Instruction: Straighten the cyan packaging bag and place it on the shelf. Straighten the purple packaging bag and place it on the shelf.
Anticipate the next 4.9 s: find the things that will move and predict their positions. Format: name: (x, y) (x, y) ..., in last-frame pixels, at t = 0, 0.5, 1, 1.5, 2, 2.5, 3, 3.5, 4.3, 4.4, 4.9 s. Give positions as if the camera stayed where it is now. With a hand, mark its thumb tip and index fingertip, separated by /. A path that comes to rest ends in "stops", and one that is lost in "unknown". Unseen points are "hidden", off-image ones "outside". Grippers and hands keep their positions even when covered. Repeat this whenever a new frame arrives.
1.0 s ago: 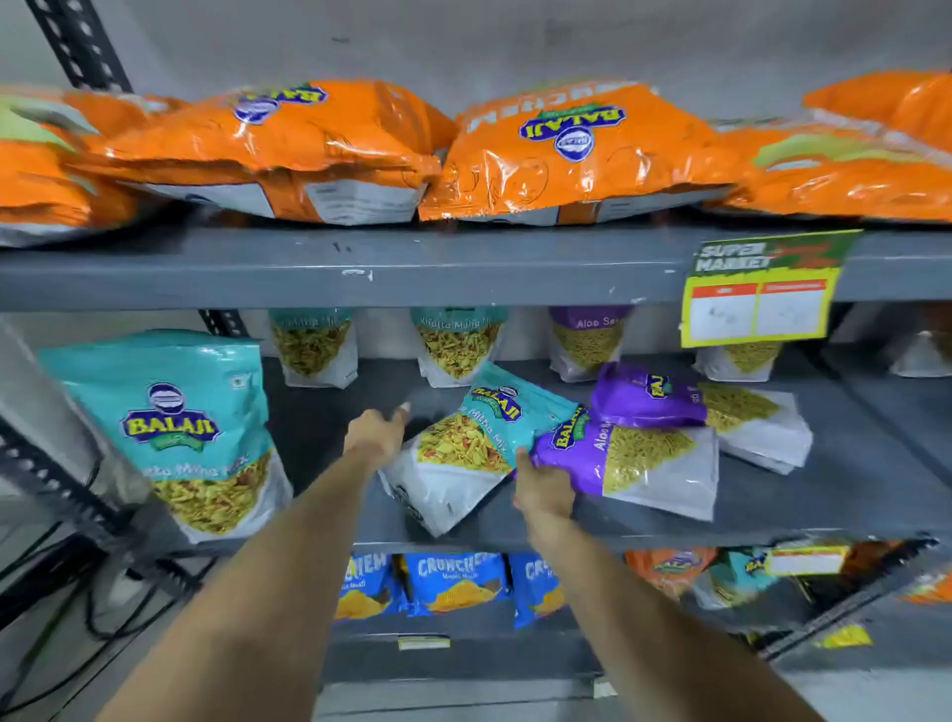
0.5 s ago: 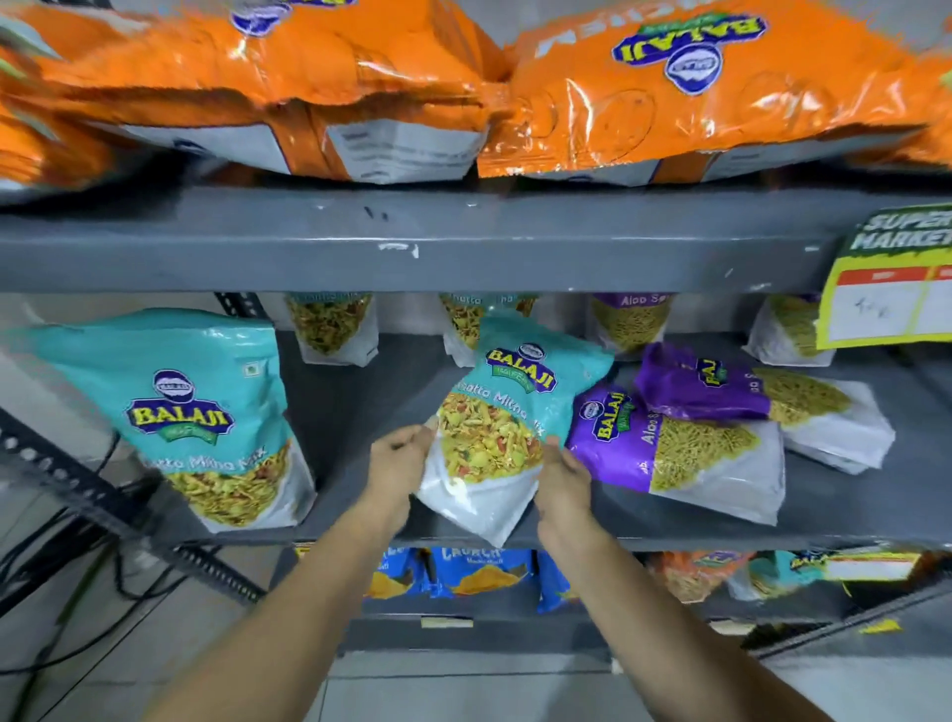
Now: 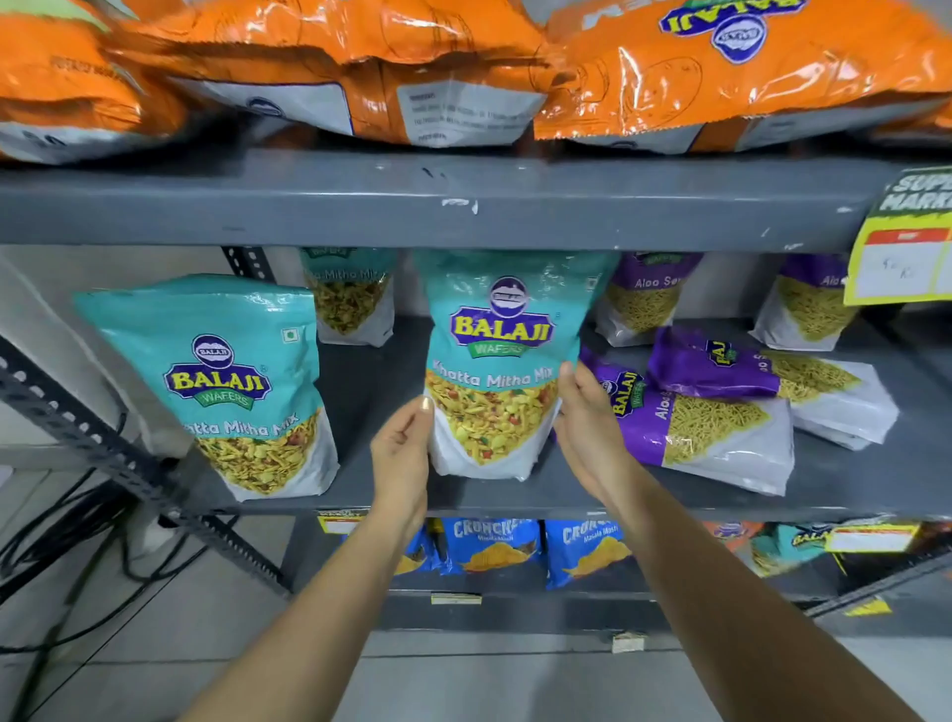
cyan Balaji snack bag: (498, 365) (472, 375) stops
purple Balaji Aloo Sev bag: (692, 429) (692, 429) (711, 440) (703, 459) (720, 397) (712, 385) stops
purple Balaji Aloo Sev bag: (776, 381) (776, 381) (776, 381) (776, 381) (776, 381) (773, 391) (812, 421) (865, 412) (930, 363) (905, 364) (928, 378)
left hand: (427, 406)/(439, 402) (503, 496)/(509, 504) (662, 432)/(652, 444) (673, 494)/(651, 475) (675, 355)/(670, 339) (712, 416)/(727, 411) (855, 413)/(809, 442) (911, 454)/(887, 441) (929, 323)/(894, 307) (927, 390)/(859, 354) outside/(898, 418)
right hand: (556, 365)/(534, 360) (720, 394)/(706, 396) (717, 432)/(766, 444) (742, 512)/(735, 494) (753, 391)/(774, 366) (817, 374)/(814, 352) (883, 394)/(893, 422) outside outside outside outside

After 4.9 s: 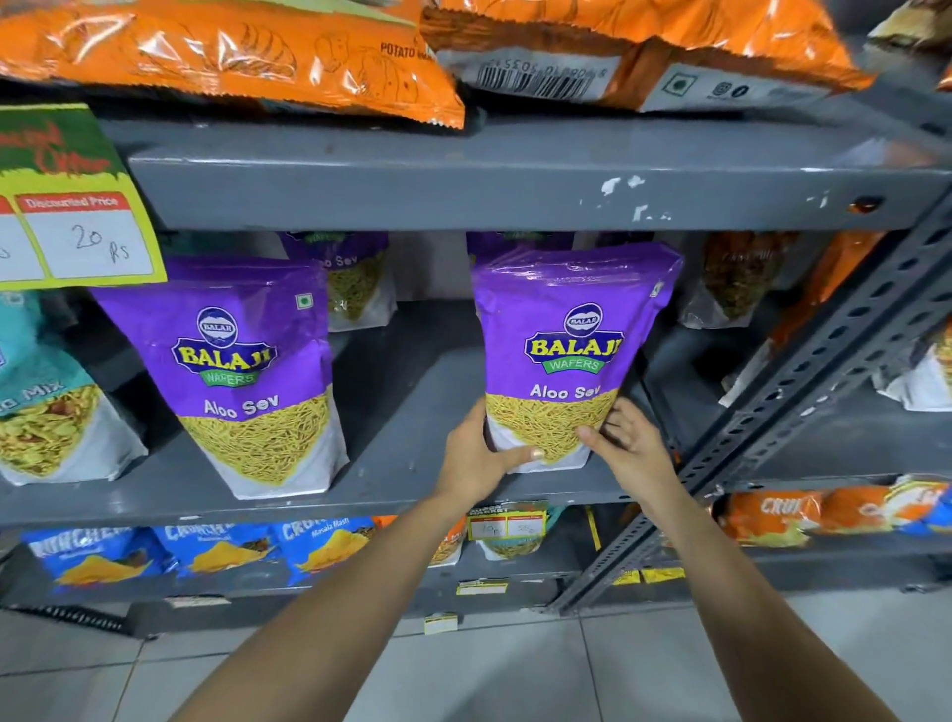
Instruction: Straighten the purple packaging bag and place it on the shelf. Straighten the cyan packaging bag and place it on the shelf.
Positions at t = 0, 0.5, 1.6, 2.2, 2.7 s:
cyan Balaji snack bag: (45, 399) (45, 399) (45, 399) (19, 360) (80, 373)
purple Balaji Aloo Sev bag: (238, 378) (238, 378) (326, 381) stops
purple Balaji Aloo Sev bag: (565, 362) (582, 372) stops
left hand: (541, 449)/(514, 405) (418, 472)/(403, 441) (318, 475)/(285, 413) (17, 462)/(0, 411) (55, 475)/(32, 441)
right hand: (575, 433)/(584, 411) (532, 470)/(558, 453) (353, 471)/(402, 404) (19, 482)/(144, 407) (87, 485)/(142, 428)

